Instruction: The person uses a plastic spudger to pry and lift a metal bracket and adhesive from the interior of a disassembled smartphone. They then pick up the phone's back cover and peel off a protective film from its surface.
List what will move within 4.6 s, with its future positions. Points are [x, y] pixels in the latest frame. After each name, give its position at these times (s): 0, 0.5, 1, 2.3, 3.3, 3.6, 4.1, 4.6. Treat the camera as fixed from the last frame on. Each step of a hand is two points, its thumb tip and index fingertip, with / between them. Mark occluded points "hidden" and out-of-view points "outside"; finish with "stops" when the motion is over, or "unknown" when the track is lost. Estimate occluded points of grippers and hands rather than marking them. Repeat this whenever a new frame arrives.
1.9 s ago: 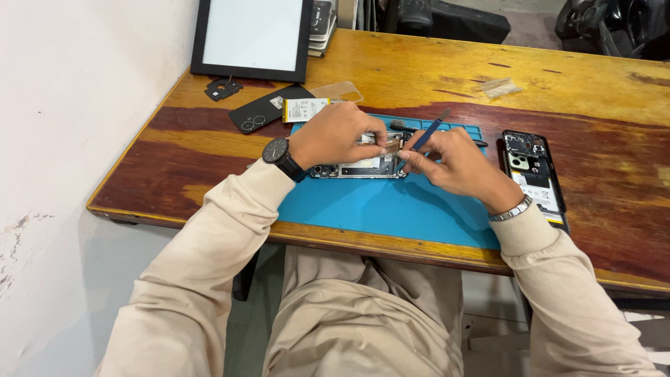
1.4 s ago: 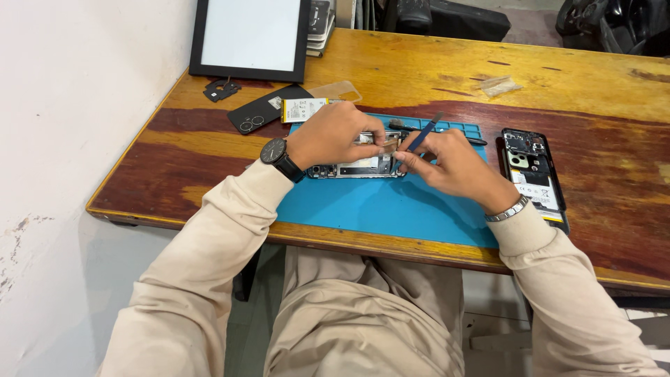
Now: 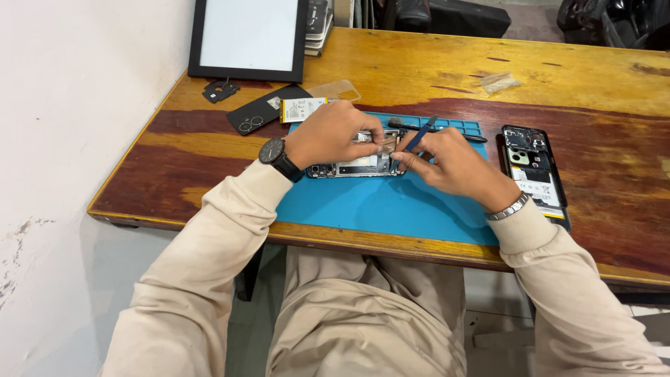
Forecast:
blue-handled pry tool with metal blade: [418, 138] [457, 85] hidden [416, 141] [414, 143] [418, 135] [417, 135] [414, 139]
right hand: [397, 158]/[396, 154] [437, 110]/[440, 122] [441, 110]/[435, 101] [400, 155]/[398, 152] [400, 155]/[402, 155] [403, 147]/[400, 149] [399, 151]/[399, 151] [397, 157]/[395, 153]

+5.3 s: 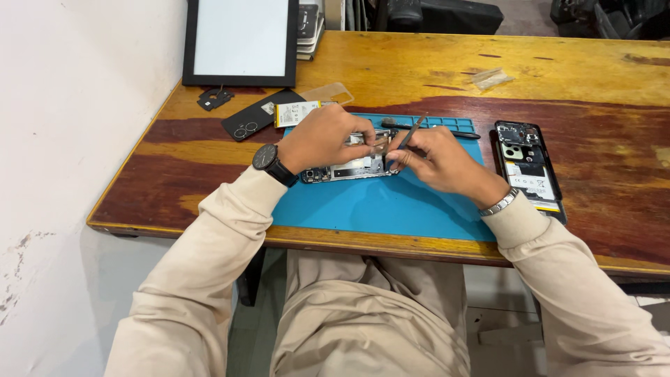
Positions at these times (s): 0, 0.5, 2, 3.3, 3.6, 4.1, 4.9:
blue-handled pry tool with metal blade: [407, 137] [413, 134] [407, 130] [411, 129] [415, 125] [410, 130] [416, 124]
right hand: [393, 155]/[391, 153] [398, 147]/[398, 144] [388, 147]/[390, 143] [393, 150]/[394, 147] [395, 146]/[395, 142] [392, 150]/[394, 147] [395, 143]/[395, 140]

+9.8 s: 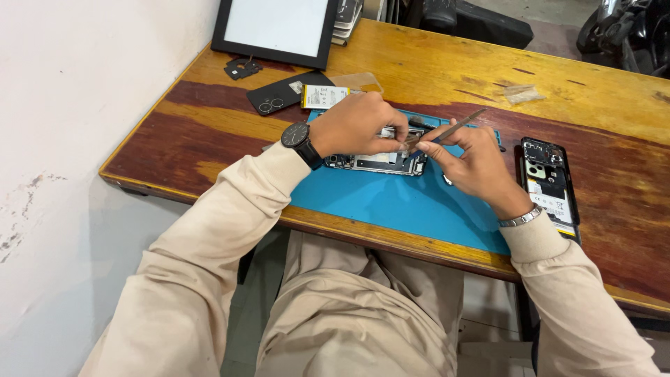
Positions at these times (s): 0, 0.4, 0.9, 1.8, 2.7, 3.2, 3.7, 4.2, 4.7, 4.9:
blue-handled pry tool with metal blade: [448, 132] [449, 133] [450, 132] [447, 134] [422, 156] [414, 174] [471, 129] [494, 115] [487, 145] [476, 148]
black cleaning brush: [427, 126] [427, 126] [427, 126] [427, 126] [427, 126] [427, 126] [451, 130] [479, 131] [446, 169] [435, 171]
left hand: [402, 149]/[396, 141] [407, 150]/[400, 142] [403, 147]/[398, 140] [403, 148]/[394, 139] [388, 176]/[396, 151] [375, 181]/[377, 166] [374, 180]/[389, 172] [377, 183]/[405, 177] [377, 183]/[402, 177] [377, 184]/[399, 177]
right hand: [422, 145]/[421, 143] [428, 145]/[427, 142] [425, 145]/[424, 140] [419, 149]/[417, 146] [412, 172]/[413, 158] [406, 189]/[410, 172] [463, 134]/[463, 124] [475, 123]/[481, 148] [459, 166]/[482, 180] [453, 166]/[475, 183]

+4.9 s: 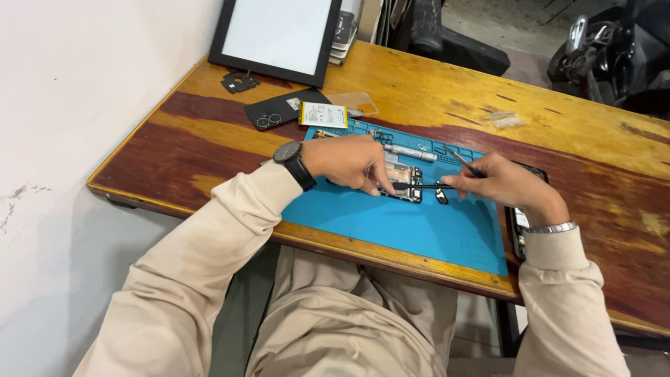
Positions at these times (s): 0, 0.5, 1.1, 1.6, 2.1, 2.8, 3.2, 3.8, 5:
blue-handled pry tool with metal blade: [468, 165] [443, 166] [457, 164] [467, 162] [454, 170] [445, 181] [494, 191] stops
black cleaning brush: [431, 186] [411, 183] [431, 171] [446, 163] [442, 157] [442, 157] [441, 154] [446, 152] hidden
open smartphone chassis: [375, 177] [375, 177] [375, 177] [380, 181] [379, 208] stops
phone display panel with orange flex cable: [330, 136] [330, 136] [330, 136] [330, 136] [330, 136] [358, 164] [360, 156] [378, 113] [418, 129]
left hand: [373, 197]/[395, 191] [367, 198]/[359, 172] [360, 116]/[357, 113] [357, 205]/[364, 160] [368, 208]/[380, 168] [357, 183]/[356, 148] [361, 181]/[363, 135] [393, 113]/[401, 115] [415, 151]/[430, 107]
right hand: [446, 182]/[467, 199] [424, 181]/[441, 196] [468, 156]/[469, 163] [461, 169]/[467, 165] [442, 180]/[446, 169] [447, 187]/[446, 177] [444, 170]/[450, 165] [451, 161]/[454, 156] [384, 174]/[400, 156]

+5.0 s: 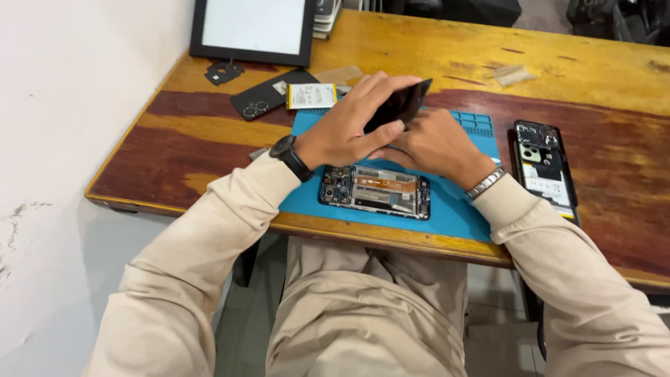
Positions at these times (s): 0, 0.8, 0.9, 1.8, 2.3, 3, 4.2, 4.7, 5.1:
black cleaning brush: hidden [372, 150] [371, 148] [380, 134] [387, 98] [394, 116] [427, 108] [423, 95] [434, 114]
phone display panel with orange flex cable: [396, 108] [372, 98] [371, 95] [380, 105] [390, 109] [415, 92] [381, 107] [375, 98] [353, 112]
left hand: [399, 131]/[411, 82] [359, 67]/[400, 70] [356, 60]/[398, 67] [350, 59]/[395, 88] [336, 57]/[398, 89] [353, 117]/[398, 80] [392, 153]/[378, 77] [392, 124]/[382, 62] [373, 130]/[377, 84]
right hand: [377, 158]/[391, 137] [374, 159]/[402, 145] [369, 161]/[393, 145] [372, 140]/[386, 120] [380, 104]/[404, 105] [384, 130]/[413, 114] [407, 114]/[437, 105] [420, 94]/[434, 124] [401, 120]/[427, 116]

